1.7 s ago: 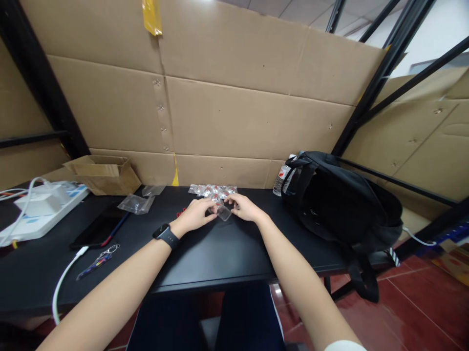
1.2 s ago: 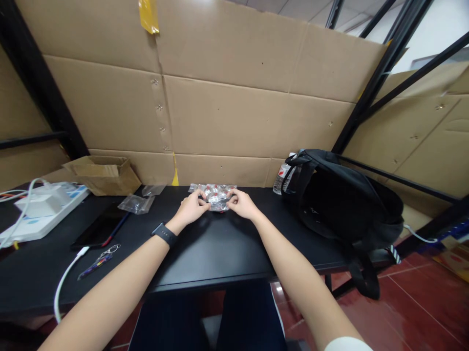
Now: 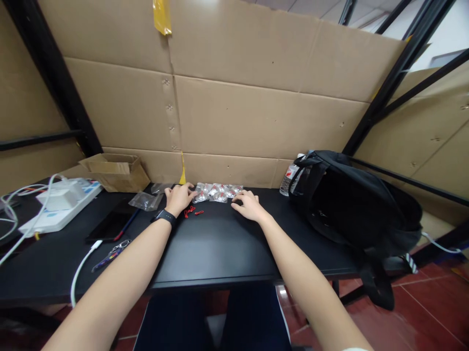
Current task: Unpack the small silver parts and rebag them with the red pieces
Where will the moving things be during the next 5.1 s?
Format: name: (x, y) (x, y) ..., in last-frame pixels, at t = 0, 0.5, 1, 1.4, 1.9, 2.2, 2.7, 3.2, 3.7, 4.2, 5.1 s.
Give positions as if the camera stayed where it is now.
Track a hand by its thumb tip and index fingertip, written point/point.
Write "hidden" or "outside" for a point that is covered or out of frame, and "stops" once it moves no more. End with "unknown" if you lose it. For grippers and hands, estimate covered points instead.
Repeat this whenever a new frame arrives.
clear plastic bag: (146, 201) (179, 203) (231, 207) stops
small silver disc: hidden (244, 207) (245, 207) (244, 204) (233, 193) (228, 197) (224, 197) (227, 210) (224, 231) stops
small silver disc: hidden hidden hidden hidden hidden hidden hidden hidden hidden (245, 210) (227, 199)
small red piece: (199, 213) (199, 213) (200, 211) (201, 209) (221, 197) (222, 197) (222, 197) (224, 207) (227, 217) (229, 228) (229, 228)
small red piece: hidden hidden hidden hidden hidden hidden hidden hidden hidden (197, 206) (222, 199)
right hand: (233, 205)/(233, 203) (246, 213)/(243, 204) (245, 213)/(243, 204) (244, 208)/(243, 199) (233, 198)/(236, 189) (224, 205)/(226, 194) (225, 202)/(227, 200) (229, 212)/(229, 212) (229, 224)/(228, 223) (245, 215)/(241, 207) (224, 207)/(224, 193)

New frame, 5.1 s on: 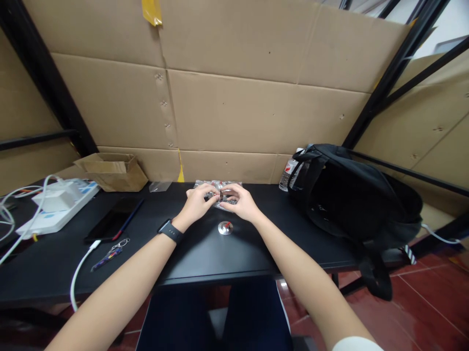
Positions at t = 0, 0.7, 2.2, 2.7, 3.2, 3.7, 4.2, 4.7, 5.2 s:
small silver disc: (225, 228) (225, 228) (225, 228) (224, 226) (222, 198) (220, 194) (231, 186) stops
small silver disc: (224, 196) (222, 195) (220, 202) (216, 198) (220, 197) (218, 194) (229, 186) stops
left hand: (218, 196)/(219, 197) (219, 195)/(219, 195) (222, 204)/(221, 205) (214, 197)/(215, 197) (220, 196)/(219, 197) (209, 191)/(209, 190) (198, 202)/(201, 200) (217, 217)/(222, 209) (217, 218)/(216, 218)
right hand: (221, 205)/(221, 191) (221, 202)/(225, 194) (224, 203)/(225, 203) (227, 226)/(227, 226) (224, 198)/(225, 199) (224, 195)/(222, 188) (234, 186)/(233, 180) stops

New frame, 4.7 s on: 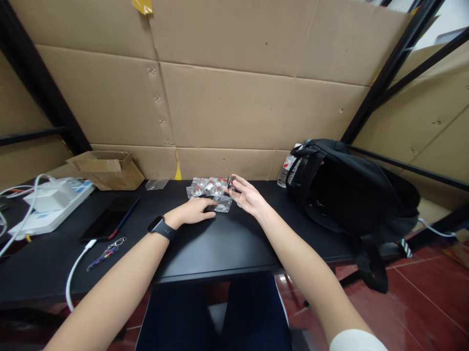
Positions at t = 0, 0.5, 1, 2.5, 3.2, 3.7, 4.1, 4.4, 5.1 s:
clear plastic bag: (221, 205) (223, 207) (219, 204) (222, 208) (217, 206) (218, 196) (220, 201) (219, 201) (221, 192)
small silver disc: (231, 182) (230, 183) (234, 203) (228, 205) hidden hidden hidden hidden hidden
small silver disc: (229, 182) (229, 183) (233, 203) (227, 205) hidden hidden hidden hidden hidden
left hand: (215, 214)/(220, 206) (215, 215)/(214, 215) (217, 220)/(227, 214) (216, 223)/(230, 217) (211, 211)/(212, 204) (211, 199)/(210, 192) (215, 202)/(216, 203) (217, 208)/(217, 203) (208, 194)/(209, 193)
right hand: (233, 182)/(234, 176) (232, 184)/(232, 178) (231, 212)/(229, 201) (232, 209)/(233, 204) (229, 207)/(228, 199) (228, 203)/(228, 198) (231, 207)/(224, 203) (225, 203)/(223, 202) (228, 194)/(230, 189)

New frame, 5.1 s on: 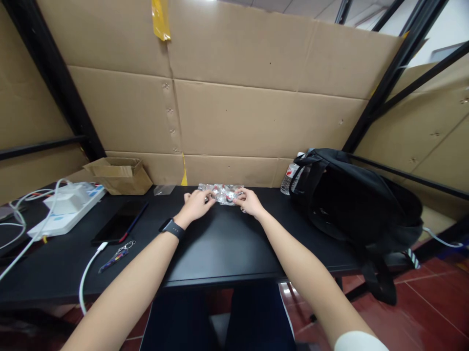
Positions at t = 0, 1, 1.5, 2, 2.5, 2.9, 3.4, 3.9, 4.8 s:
small silver disc: hidden (243, 208) (237, 203) (226, 196) (225, 196) (225, 197) (225, 208) (225, 216) (225, 216)
small red piece: hidden (200, 207) (217, 199) (223, 198) (223, 196) (223, 197) (226, 207) (228, 214) (228, 214)
small red piece: hidden hidden hidden hidden hidden hidden hidden (191, 214) (206, 213)
left hand: (214, 200)/(215, 199) (198, 207)/(199, 211) (217, 200)/(216, 200) (223, 199)/(223, 199) (222, 197)/(223, 199) (223, 199)/(223, 200) (223, 211)/(225, 207) (187, 218)/(193, 215) (204, 213)/(214, 217)
right hand: (233, 201)/(235, 196) (246, 215)/(243, 206) (238, 212)/(233, 200) (226, 205)/(227, 193) (224, 203)/(226, 197) (227, 202)/(227, 203) (229, 208)/(229, 209) (245, 216)/(239, 205) (247, 217)/(242, 208)

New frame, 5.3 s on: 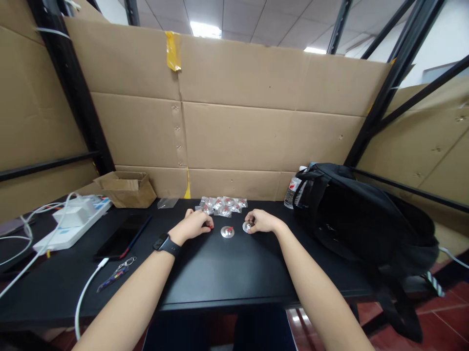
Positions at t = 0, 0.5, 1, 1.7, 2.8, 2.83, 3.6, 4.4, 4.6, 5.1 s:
small silver disc: (248, 226) (247, 226) (232, 212) (229, 212) (230, 212) (230, 212) (230, 212) (228, 213) (228, 213) (229, 218)
small red piece: (211, 229) (221, 219) (225, 213) (224, 212) (226, 212) (226, 212) (224, 210) (226, 213) (226, 213) (229, 218)
left hand: (209, 229)/(212, 229) (221, 223)/(220, 221) (224, 214)/(224, 215) (223, 212)/(224, 214) (225, 213)/(225, 214) (224, 212)/(225, 214) (225, 212)/(225, 213) (225, 215)/(226, 216) (224, 215)/(227, 214) (228, 223)/(228, 216)
right hand: (249, 234)/(245, 224) (251, 233)/(244, 222) (229, 223)/(227, 208) (227, 222)/(225, 206) (227, 222)/(226, 205) (227, 222)/(226, 205) (227, 222)/(225, 205) (228, 217)/(229, 218) (228, 217)/(229, 220) (232, 216)/(232, 219)

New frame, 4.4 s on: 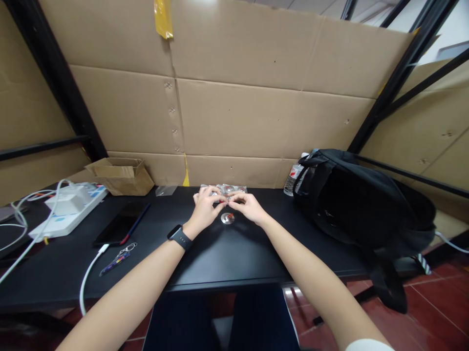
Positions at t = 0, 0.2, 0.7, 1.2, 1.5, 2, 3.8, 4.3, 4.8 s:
clear plastic bag: (166, 191) (166, 191) (166, 191) (169, 191) (175, 194) (185, 200) (180, 202) (180, 211) (188, 202)
small silver disc: (227, 218) (227, 218) (227, 218) (227, 218) (227, 218) (229, 220) (233, 199) (236, 198) (237, 198)
small silver disc: (229, 200) (228, 200) (229, 205) (243, 214) (243, 214) (244, 214) (235, 199) (237, 198) (239, 199)
small red piece: (226, 200) (226, 200) (230, 205) (246, 212) (246, 211) (247, 212) hidden hidden hidden
left hand: (225, 202)/(226, 204) (224, 202)/(227, 201) (228, 210)/(229, 203) (185, 201)/(181, 196) (204, 204)/(203, 200) (229, 218)/(230, 220) (184, 200)/(187, 198) (190, 198)/(198, 196) (182, 209)/(182, 208)
right hand: (228, 204)/(229, 205) (228, 204)/(230, 207) (232, 203)/(232, 206) (246, 208)/(247, 210) (247, 214)/(241, 208) (248, 214)/(245, 215) (236, 205)/(231, 192) (239, 203)/(234, 191) (241, 203)/(234, 191)

